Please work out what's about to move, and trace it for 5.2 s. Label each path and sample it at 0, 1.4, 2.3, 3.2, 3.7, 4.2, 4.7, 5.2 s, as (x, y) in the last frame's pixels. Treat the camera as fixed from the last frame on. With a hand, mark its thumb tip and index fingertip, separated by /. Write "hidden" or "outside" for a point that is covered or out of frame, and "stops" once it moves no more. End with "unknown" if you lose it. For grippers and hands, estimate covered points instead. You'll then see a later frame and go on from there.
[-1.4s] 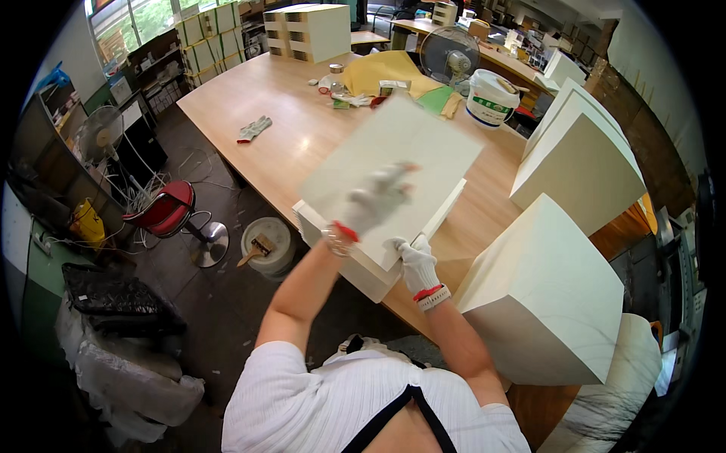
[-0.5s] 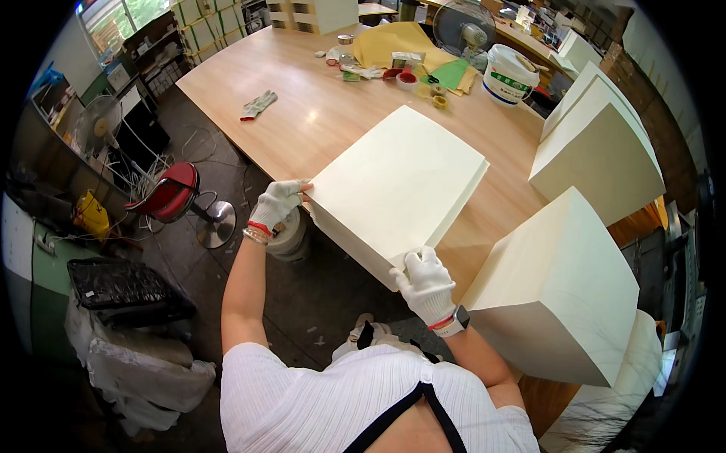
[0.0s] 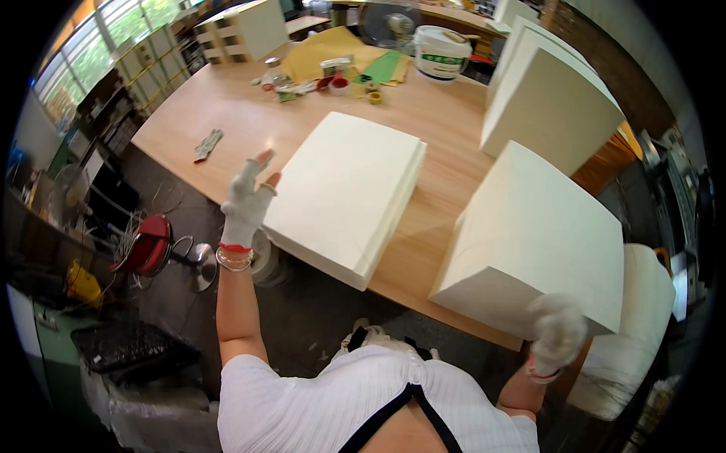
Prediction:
left hand: (280, 181)/(273, 155) (577, 306)/(595, 290) (586, 299)/(598, 296) (583, 304)/(595, 300) (578, 304)/(600, 299) (583, 300)/(597, 298) stops
right hand: (541, 316)/(548, 306) (623, 300)/(632, 291) (620, 300)/(633, 291) (624, 298)/(635, 289) (628, 298)/(629, 293) stops

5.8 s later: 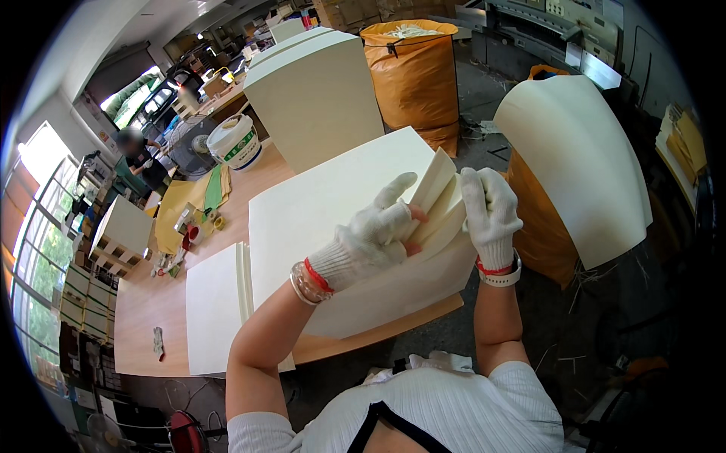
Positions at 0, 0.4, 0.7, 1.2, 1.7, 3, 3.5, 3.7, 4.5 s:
batch of cream paper sheets: (346, 205) (351, 208) (319, 176) (169, 212) (200, 193) (234, 309) (215, 307) stops
left hand: (412, 250)/(414, 229) (421, 245)/(427, 203) (347, 194)/(347, 144) (116, 251)/(102, 240) (202, 271)/(166, 263) (207, 375)/(208, 366) (186, 346)/(171, 334) (226, 318)/(213, 298) (404, 251)/(396, 237)
right hand: (466, 186)/(466, 171) (433, 239)/(427, 222) (368, 280)/(358, 270) (278, 332)/(267, 314) (261, 320)/(255, 302) (267, 365)/(262, 347) (353, 296)/(348, 288) (486, 208)/(491, 191) (458, 187)/(456, 169)

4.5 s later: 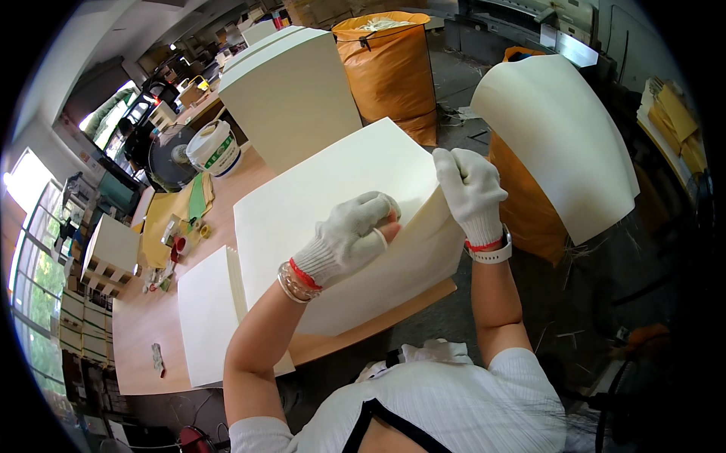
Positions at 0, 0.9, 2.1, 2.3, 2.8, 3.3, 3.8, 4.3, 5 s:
left hand: (389, 240)/(380, 227) (389, 232)/(402, 210) (396, 236)/(404, 216) (398, 229)/(400, 216) (391, 230)/(403, 210) (391, 230)/(403, 208) (400, 238)/(402, 213) (397, 236)/(389, 229) (403, 233)/(405, 200)
right hand: (438, 171)/(434, 154) (440, 173)/(433, 155) (441, 172)/(435, 153) (441, 171)/(436, 155) (442, 172)/(438, 156) (443, 173)/(439, 156) (444, 170)/(440, 160) (443, 163)/(447, 171) (420, 226)/(416, 212)

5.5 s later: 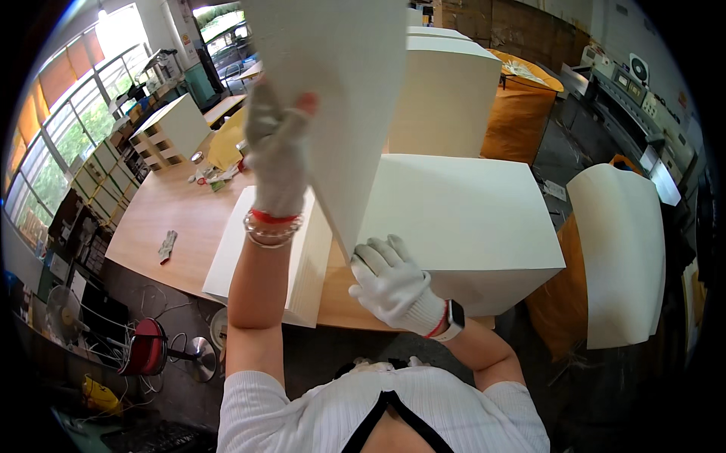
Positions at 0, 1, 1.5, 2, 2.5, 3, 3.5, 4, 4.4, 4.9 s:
batch of cream paper sheets: (335, 102) (299, 100) (271, 240) (269, 244) (268, 244) (273, 244) (264, 234) stops
batch of cream paper sheets: (459, 212) (459, 212) (459, 212) (459, 212) (459, 212) (459, 212) (459, 212) (449, 203) (442, 198) (440, 198)
left hand: (302, 107)/(291, 69) (271, 177)/(243, 146) (215, 279)/(211, 269) (213, 299)/(216, 290) (214, 298)/(214, 291) (218, 290)/(219, 282) (214, 259)/(210, 243) (488, 257)/(499, 246) (494, 250)/(494, 243) (497, 255)/(517, 205)
right hand: (363, 282)/(365, 262) (282, 268)/(294, 229) (290, 280)/(297, 263) (289, 313)/(294, 291) (291, 313)/(294, 294) (293, 317)/(293, 297) (501, 279)/(503, 271) (555, 232)/(561, 241) (552, 217)/(554, 204) (554, 220)/(557, 206)

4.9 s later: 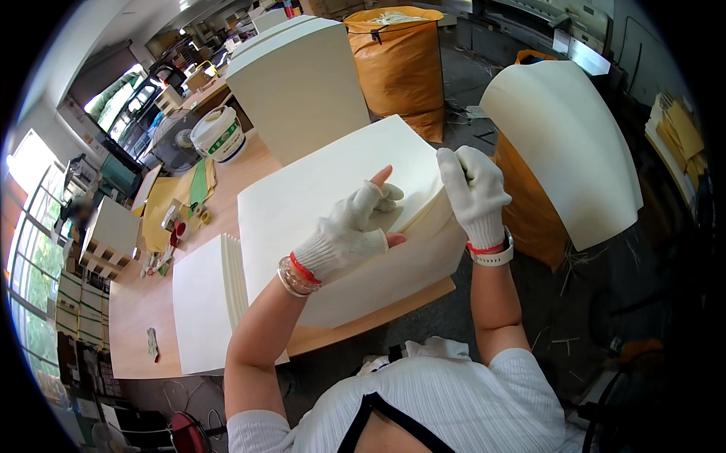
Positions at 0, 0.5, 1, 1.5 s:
left hand: (394, 237)/(391, 174) (396, 232)/(390, 220) (397, 227)/(407, 210) (400, 237)/(404, 215)

